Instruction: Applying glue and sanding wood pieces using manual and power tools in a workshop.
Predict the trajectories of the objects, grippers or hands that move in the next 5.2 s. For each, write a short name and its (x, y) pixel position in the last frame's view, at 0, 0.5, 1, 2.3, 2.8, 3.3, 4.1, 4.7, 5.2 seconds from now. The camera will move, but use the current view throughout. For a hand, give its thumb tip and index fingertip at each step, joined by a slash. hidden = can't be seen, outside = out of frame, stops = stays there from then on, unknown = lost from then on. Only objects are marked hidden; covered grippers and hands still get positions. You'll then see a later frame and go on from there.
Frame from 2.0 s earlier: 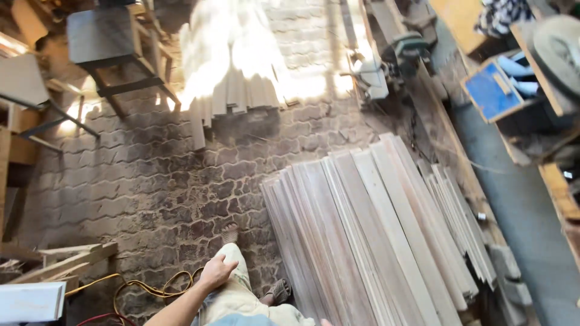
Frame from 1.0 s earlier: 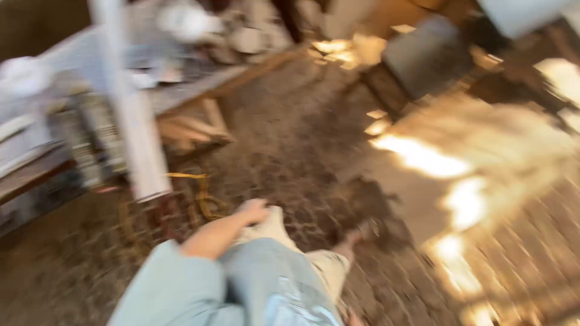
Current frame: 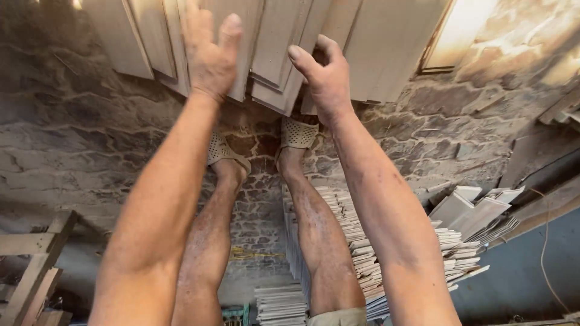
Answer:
bundle of pale wooden planks: (276, 45) (240, 4) (311, 63) outside outside outside outside outside outside
left hand: (228, 24)/outside (230, 32)/(211, 25) (291, 105)/(264, 100) (242, 324)/(258, 319) outside outside outside outside outside
right hand: (295, 54)/(315, 41) (264, 32)/(289, 41) (310, 105)/(323, 95) unknown

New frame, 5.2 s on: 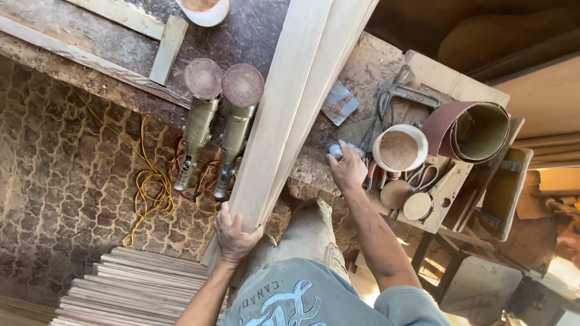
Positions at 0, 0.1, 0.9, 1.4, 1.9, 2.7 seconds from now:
bundle of pale wooden planks: (295, 109) (293, 114) (186, 296) stops
small metal putty scraper: (353, 150) (355, 152) (326, 145) stops
left hand: (262, 226)/(243, 219) (260, 232)/(240, 226) (286, 300)/(277, 295) (286, 324)/(287, 304) outside outside
right hand: (329, 157)/(340, 142) (329, 157)/(345, 140) outside outside outside outside

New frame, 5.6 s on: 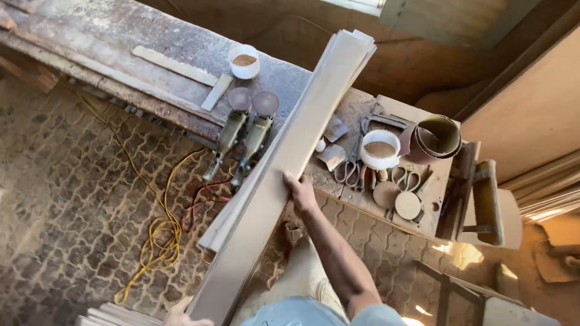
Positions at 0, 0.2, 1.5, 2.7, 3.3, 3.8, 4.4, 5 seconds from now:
bundle of pale wooden planks: (285, 172) (282, 145) (274, 144) (256, 136) stops
single pale wooden plank: hidden hidden hidden (120, 193) (91, 77) (91, 45) (102, 55) (106, 59)
left hand: (212, 319)/(203, 293) (215, 272)/(212, 255) (249, 232)/(238, 222) outside (56, 229)/(51, 230) (18, 141)/(15, 145) (64, 55)/(68, 52) (109, 134)/(112, 134)
right hand: (286, 176)/(287, 175) (291, 134)/(296, 143) (272, 171)/(294, 152) (162, 196)/(129, 159) (93, 95)/(101, 71) (97, 64)/(108, 52) (118, 80)/(135, 74) (233, 147)/(249, 137)

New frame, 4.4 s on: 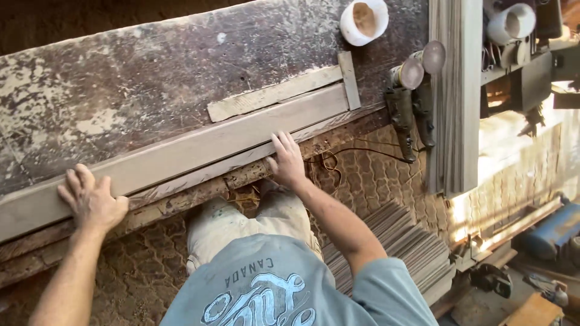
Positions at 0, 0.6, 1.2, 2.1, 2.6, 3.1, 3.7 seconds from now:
angle grinder with sanding disc: (401, 107) (401, 107) (352, 128) (265, 171) (329, 135) (354, 130) (65, 262)
left hand: (119, 195)/(105, 189) (317, 203)/(305, 199) (340, 187)/(330, 176) (277, 208)/(278, 222) (324, 177)/(316, 181) (348, 167)/(336, 175) (110, 275)/(132, 270)
right hand: (268, 159)/(272, 137) (391, 113)/(418, 95) (336, 139)/(337, 125) (255, 186)/(252, 174) (316, 148)/(313, 143) (341, 140)/(337, 137) (79, 266)/(80, 250)

